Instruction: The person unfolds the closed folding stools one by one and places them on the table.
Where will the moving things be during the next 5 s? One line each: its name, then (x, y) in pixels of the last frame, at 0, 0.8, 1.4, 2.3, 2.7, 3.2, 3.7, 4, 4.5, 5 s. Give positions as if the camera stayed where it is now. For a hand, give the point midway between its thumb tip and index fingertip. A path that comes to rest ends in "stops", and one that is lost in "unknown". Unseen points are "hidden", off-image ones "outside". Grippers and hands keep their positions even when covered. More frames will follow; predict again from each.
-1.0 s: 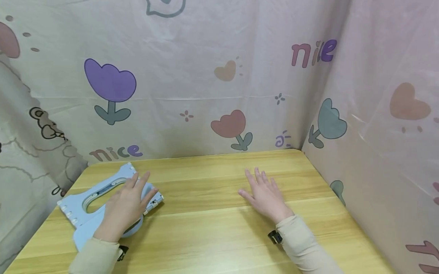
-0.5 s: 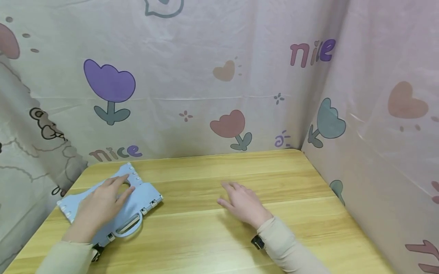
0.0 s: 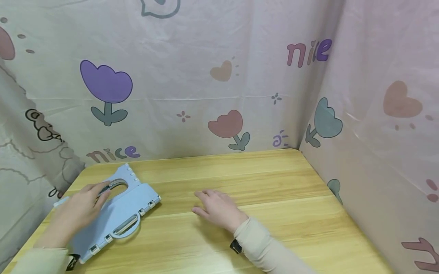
light blue and white folding stool: (113, 211) (113, 211) (113, 211) (113, 211) (113, 211) (111, 210) (115, 210) (121, 210) (128, 211) (137, 208)
left hand: (101, 188) (60, 212) (64, 218) (64, 223) (65, 224) (66, 221) (71, 220) (77, 220) (88, 219) (99, 218)
right hand: (189, 203) (153, 220) (141, 231) (138, 239) (137, 239) (135, 237) (135, 230) (142, 232) (152, 224) (166, 220)

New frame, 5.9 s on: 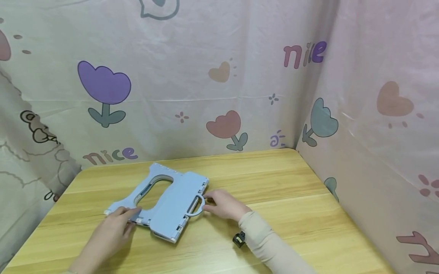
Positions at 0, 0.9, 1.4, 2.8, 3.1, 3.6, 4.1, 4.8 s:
light blue and white folding stool: (167, 202) (189, 198) (197, 197) (210, 197) (211, 197) (212, 197) (216, 193) (218, 188)
left hand: (132, 220) (157, 224) (167, 227) (191, 229) (193, 228) (194, 229) (200, 226) (203, 224)
right hand: (196, 207) (219, 197) (226, 194) (237, 190) (237, 190) (239, 188) (243, 180) (245, 165)

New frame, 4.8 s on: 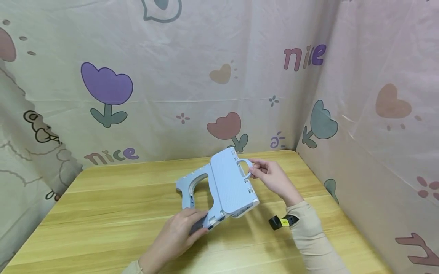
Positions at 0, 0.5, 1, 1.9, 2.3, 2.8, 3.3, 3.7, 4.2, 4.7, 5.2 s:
left hand: (204, 224) (205, 223) (204, 221) (208, 218) (209, 218) (209, 217) (209, 218) (208, 219) (209, 221) stops
right hand: (245, 166) (244, 158) (237, 152) (217, 144) (207, 144) (204, 146) (216, 165) (226, 193) (215, 209) (209, 214) (209, 215)

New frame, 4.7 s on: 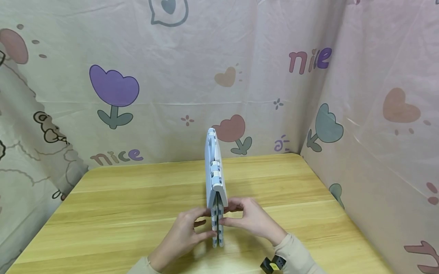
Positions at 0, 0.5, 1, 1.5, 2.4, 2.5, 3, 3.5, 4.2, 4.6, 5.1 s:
left hand: (213, 227) (213, 227) (212, 226) (208, 226) (200, 225) (199, 225) (197, 224) (194, 223) (191, 223) (190, 223) (186, 219)
right hand: (213, 217) (213, 217) (215, 216) (217, 214) (225, 212) (225, 212) (230, 209) (233, 209) (235, 208) (236, 207) (240, 198)

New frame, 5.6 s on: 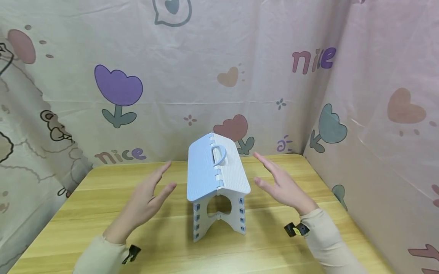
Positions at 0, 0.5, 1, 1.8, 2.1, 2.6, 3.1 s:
left hand: (168, 174) (196, 161) unknown
right hand: (250, 166) (222, 160) (220, 162) (220, 165) (219, 167) unknown

